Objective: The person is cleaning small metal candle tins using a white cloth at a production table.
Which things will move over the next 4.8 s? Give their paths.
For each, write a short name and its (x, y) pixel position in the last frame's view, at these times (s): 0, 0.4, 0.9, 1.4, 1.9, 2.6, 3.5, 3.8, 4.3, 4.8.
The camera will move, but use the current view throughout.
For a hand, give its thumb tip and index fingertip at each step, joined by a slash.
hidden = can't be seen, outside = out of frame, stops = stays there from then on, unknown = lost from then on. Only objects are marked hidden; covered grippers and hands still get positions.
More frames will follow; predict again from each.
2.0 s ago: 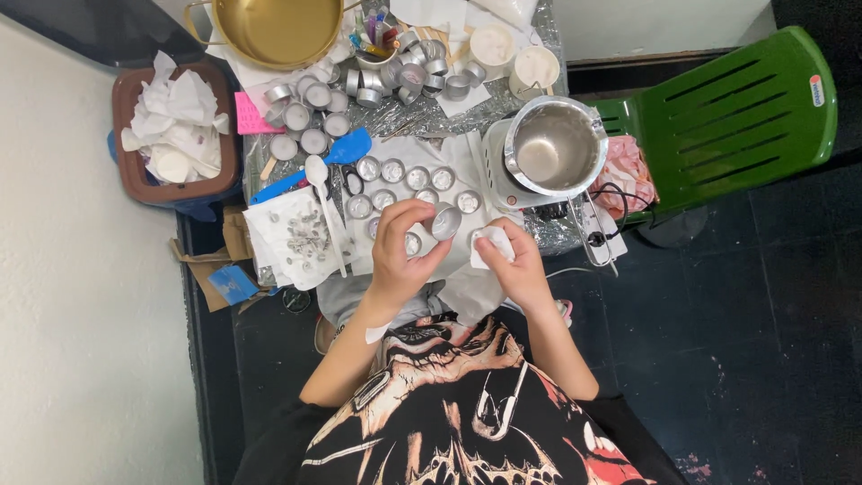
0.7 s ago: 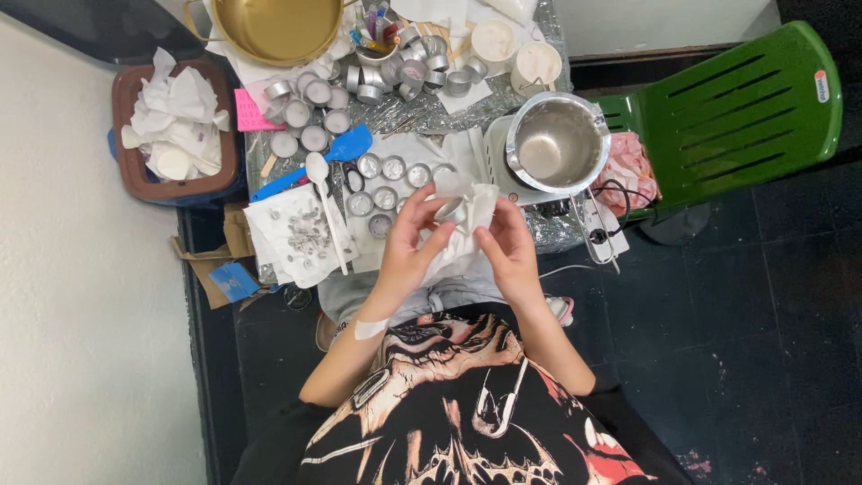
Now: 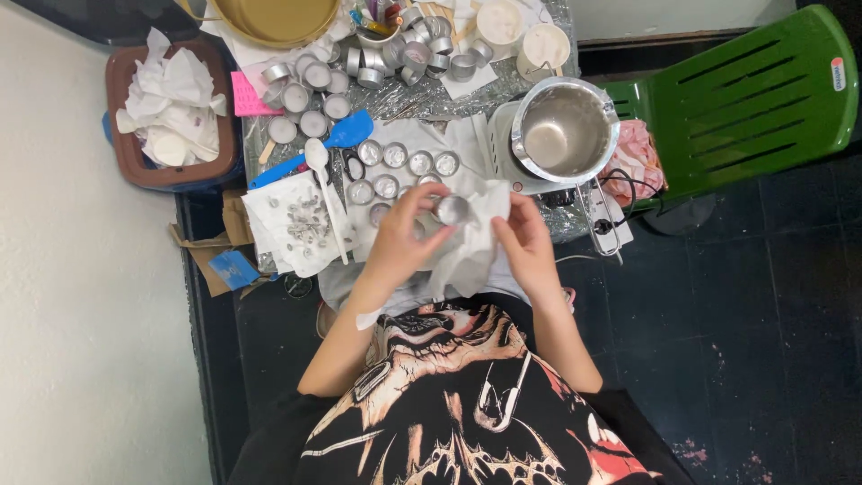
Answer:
white cloth: (471, 242) (479, 287) (483, 284) (483, 289) (480, 284) (480, 285) (479, 287) (480, 288) stops
small metal candle tin: (451, 210) (478, 254) (471, 260) (472, 252) (469, 137) (473, 145) stops
left hand: (453, 231)/(441, 190) (481, 274)/(481, 236) (480, 272)/(473, 252) (476, 271)/(470, 232) (467, 153)/(461, 137) (456, 191)/(454, 190) (456, 215)/(455, 210) (456, 220)/(455, 218) (519, 168)/(518, 157) (531, 133)/(540, 123)
right hand: (494, 221)/(497, 198) (490, 249)/(494, 236) (478, 259)/(484, 231) (483, 256)/(481, 239) (485, 247)/(490, 239) stops

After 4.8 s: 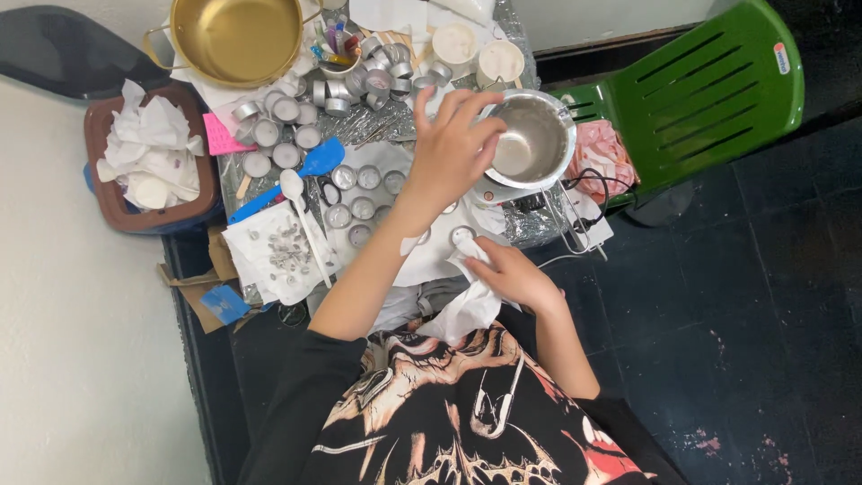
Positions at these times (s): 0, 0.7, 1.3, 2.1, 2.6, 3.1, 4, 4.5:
white cloth: (469, 299) (450, 280) (433, 287) (430, 293) (423, 298) (430, 297) (438, 289) (442, 294)
left hand: (492, 147)/(500, 137) (430, 248)/(423, 226) (443, 265)/(437, 222) (437, 265)/(427, 237) (429, 264)/(417, 240) (435, 257)/(408, 236) (425, 257)/(427, 222) (395, 209)/(394, 194)
right hand: (467, 263)/(469, 252) (482, 242)/(481, 227) (445, 238)/(443, 227) (443, 244)/(448, 222) (432, 256)/(434, 248) (447, 244)/(440, 236) (461, 231)/(460, 223) (461, 238)/(457, 235)

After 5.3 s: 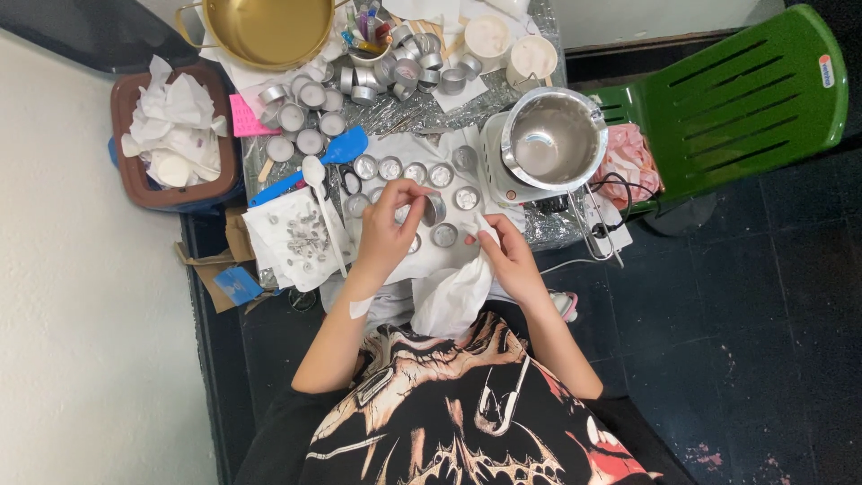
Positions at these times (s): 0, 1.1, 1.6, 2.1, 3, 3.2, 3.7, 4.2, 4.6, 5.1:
small metal candle tin: (432, 209) (464, 226) (461, 229) (461, 225) (455, 230) (453, 231) stops
left hand: (422, 198)/(417, 192) (466, 249)/(455, 208) (464, 247)/(455, 209) (465, 246)/(454, 208) (461, 251)/(450, 214) (461, 248)/(453, 212) (450, 249)/(455, 217) (455, 254)/(444, 210) (453, 254)/(433, 228) (459, 256)/(442, 207)
right hand: (480, 233)/(472, 227) (476, 234)/(471, 212) (483, 229)/(481, 212) (515, 216)/(499, 208) (469, 242)/(470, 230) (469, 243)/(472, 230) (459, 257)/(470, 245) (466, 254)/(469, 246) (475, 238)/(475, 230) (469, 243)/(464, 226)

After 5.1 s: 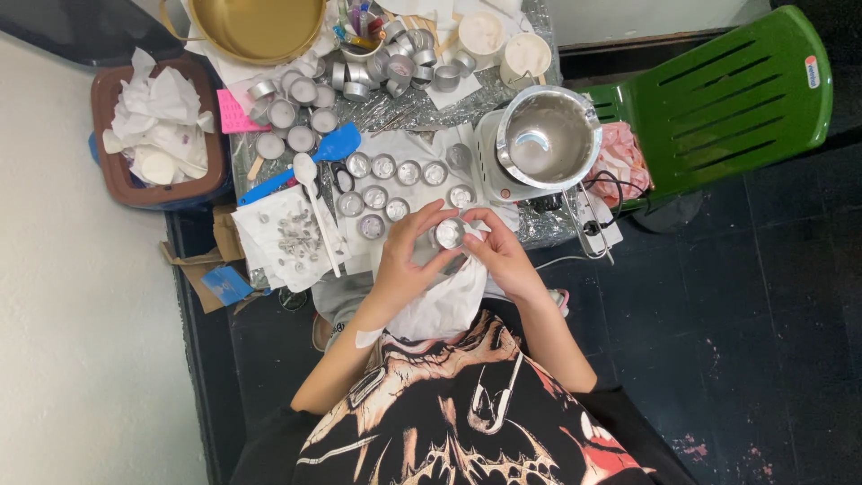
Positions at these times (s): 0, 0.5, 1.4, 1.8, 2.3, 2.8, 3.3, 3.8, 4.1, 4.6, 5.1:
white cloth: (444, 296) (451, 292) (450, 290) (449, 287) (446, 281) (449, 284) (453, 284) (473, 289) (474, 290) (472, 271) (454, 264)
small metal candle tin: (448, 233) (450, 227) (457, 236) (451, 234) (446, 233) (442, 235) (430, 212) (431, 195) stops
small metal candle tin: (408, 172) (408, 172) (408, 172) (408, 172) (408, 172) (408, 172) (408, 172) (408, 172) (408, 172) (419, 173) (436, 195)
left hand: (456, 252)/(439, 203) (456, 245)/(450, 206) (464, 256)/(460, 218) (457, 253)/(451, 215) (450, 255)/(443, 227) (449, 251)/(436, 224) (436, 232)/(430, 198) (432, 209)/(424, 173) (406, 184)/(413, 165) (409, 186)/(410, 182) (434, 213)/(425, 206)
right hand: (466, 238)/(460, 221) (475, 225)/(468, 205) (469, 233)/(466, 210) (461, 233)/(463, 218) (462, 235)/(457, 219) (454, 238)/(458, 219) (465, 229)/(466, 218) (481, 229)/(485, 206) (479, 230)/(483, 211) (479, 223)/(493, 211) (475, 213)/(477, 196)

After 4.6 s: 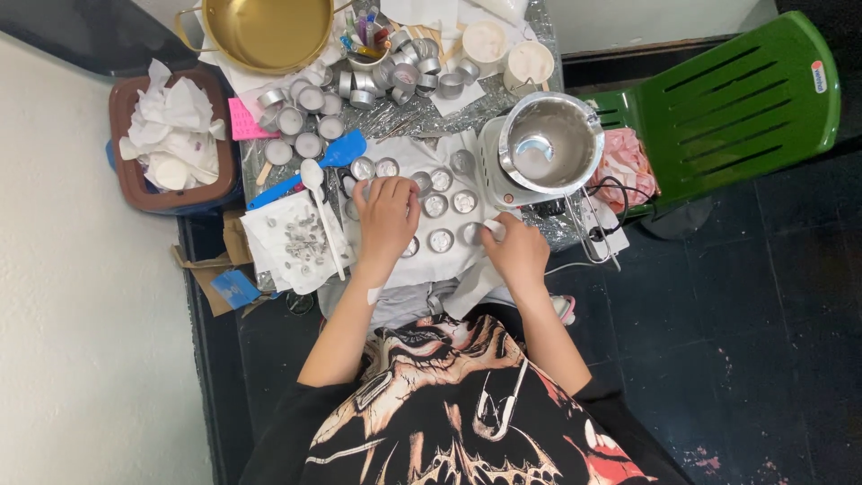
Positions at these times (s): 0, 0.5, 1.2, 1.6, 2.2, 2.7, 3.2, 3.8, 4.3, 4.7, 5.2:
white cloth: (475, 279) (456, 272) (443, 277) (451, 286) (452, 284) (444, 286) (436, 288) (435, 288) (433, 289) (433, 276) (459, 254)
small metal candle tin: (420, 183) (437, 205) (444, 221) (445, 231) (447, 235) (448, 234) (434, 217) (417, 204) (410, 170) stops
small metal candle tin: (387, 168) (387, 168) (387, 168) (387, 168) (387, 168) (387, 168) (387, 168) (387, 168) (387, 168) (378, 173) (458, 242)
left hand: (412, 196)/(413, 192) (437, 223)/(427, 216) (441, 237)/(442, 209) (446, 246)/(449, 215) (446, 235)/(443, 222) (445, 235)/(449, 223) (443, 235)/(421, 215) (427, 220)/(416, 191) (404, 189)/(391, 154) (388, 186)/(373, 159) (460, 257)/(457, 229)
right hand: (481, 232)/(495, 220) (478, 222)/(480, 205) (458, 230)/(459, 208) (460, 226)/(462, 217) (461, 229)/(463, 212) (459, 231)/(461, 218) (458, 237)/(457, 214) (464, 230)/(458, 222) (461, 248)/(463, 219) (457, 243)/(473, 206) (483, 220)/(491, 177)

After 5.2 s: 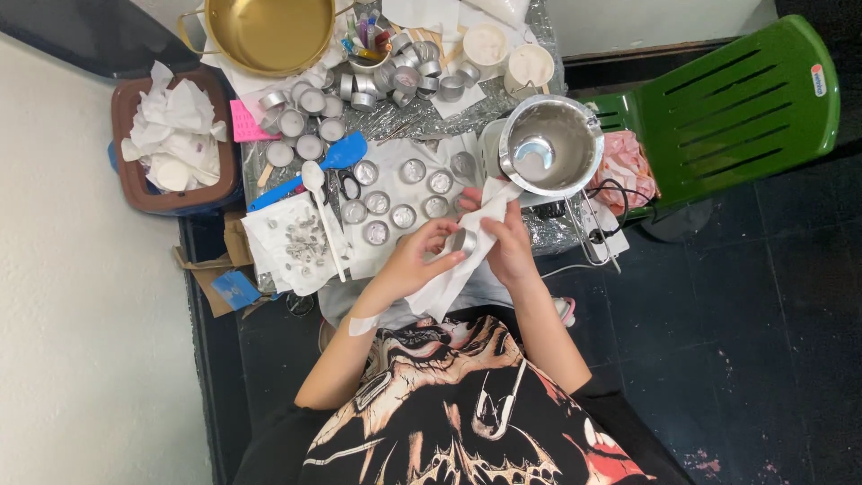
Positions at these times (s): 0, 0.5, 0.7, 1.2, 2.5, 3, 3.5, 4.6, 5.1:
white cloth: (461, 256) (455, 229) (449, 216) (462, 199) (485, 201) (489, 203) (493, 199) (492, 197) (483, 193)
small metal candle tin: (461, 242) (430, 227) (423, 225) (435, 229) (451, 228) (452, 231) (459, 236) (465, 235) (460, 225)
left hand: (461, 258)/(459, 230) (442, 242)/(427, 213) (440, 237)/(418, 212) (441, 240)/(429, 214) (438, 235)/(435, 230) (443, 238)/(437, 236) (452, 255)/(437, 249) (465, 247)/(449, 243) (459, 242)/(448, 229)
right hand: (485, 221)/(493, 179) (459, 233)/(454, 219) (472, 223)/(459, 211) (455, 239)/(454, 219) (455, 238)/(470, 206) (457, 241)/(472, 210) (465, 237)/(478, 206) (462, 234)/(476, 203) (466, 229)/(476, 211)

